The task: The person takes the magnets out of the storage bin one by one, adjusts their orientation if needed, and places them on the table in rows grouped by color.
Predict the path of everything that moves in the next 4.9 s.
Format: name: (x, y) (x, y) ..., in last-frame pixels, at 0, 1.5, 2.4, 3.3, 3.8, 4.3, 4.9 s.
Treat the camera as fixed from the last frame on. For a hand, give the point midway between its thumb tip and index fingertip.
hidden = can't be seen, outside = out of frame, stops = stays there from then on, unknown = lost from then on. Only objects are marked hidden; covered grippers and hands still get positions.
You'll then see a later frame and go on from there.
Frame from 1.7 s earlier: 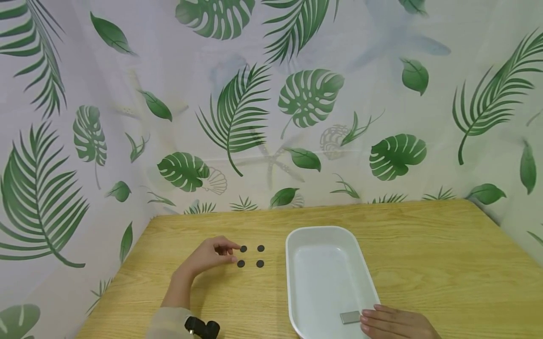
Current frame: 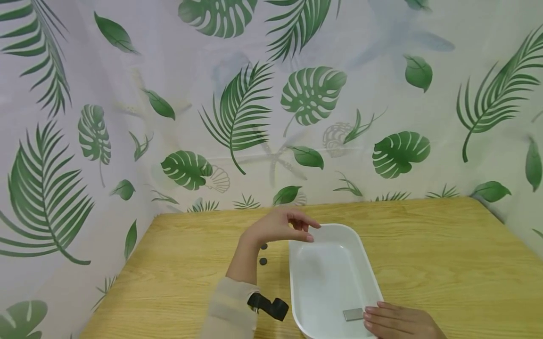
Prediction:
left hand: (321, 229) (356, 274) (356, 298) (352, 302) (355, 296) (352, 293) (351, 290)

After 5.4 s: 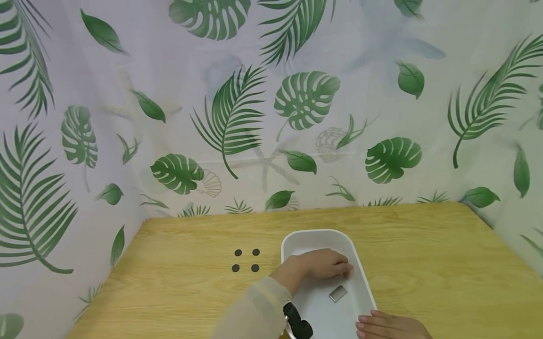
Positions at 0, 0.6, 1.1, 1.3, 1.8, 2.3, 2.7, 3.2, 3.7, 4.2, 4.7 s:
silver rectangular magnet: (338, 294) (339, 295) (340, 297) (340, 296) (345, 282) (343, 279) (343, 279) (347, 270) (345, 266) (330, 265) (305, 267)
left hand: (348, 269) (342, 284) (340, 283) (339, 283) (343, 271) (342, 270) (343, 270) (346, 261) (343, 258) (329, 258) (307, 260)

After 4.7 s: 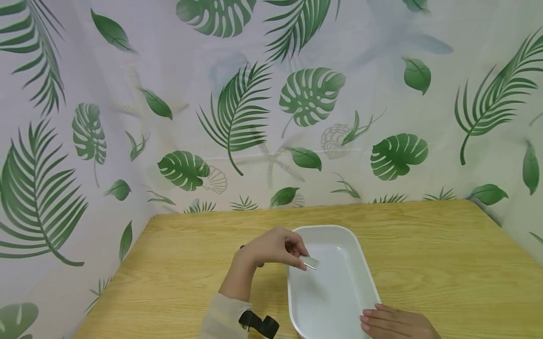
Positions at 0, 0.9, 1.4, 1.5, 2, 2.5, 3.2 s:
silver rectangular magnet: (310, 262) (266, 264) (251, 269) (249, 271) (249, 277) stops
left hand: (311, 256) (274, 260) (260, 264) (258, 266) stops

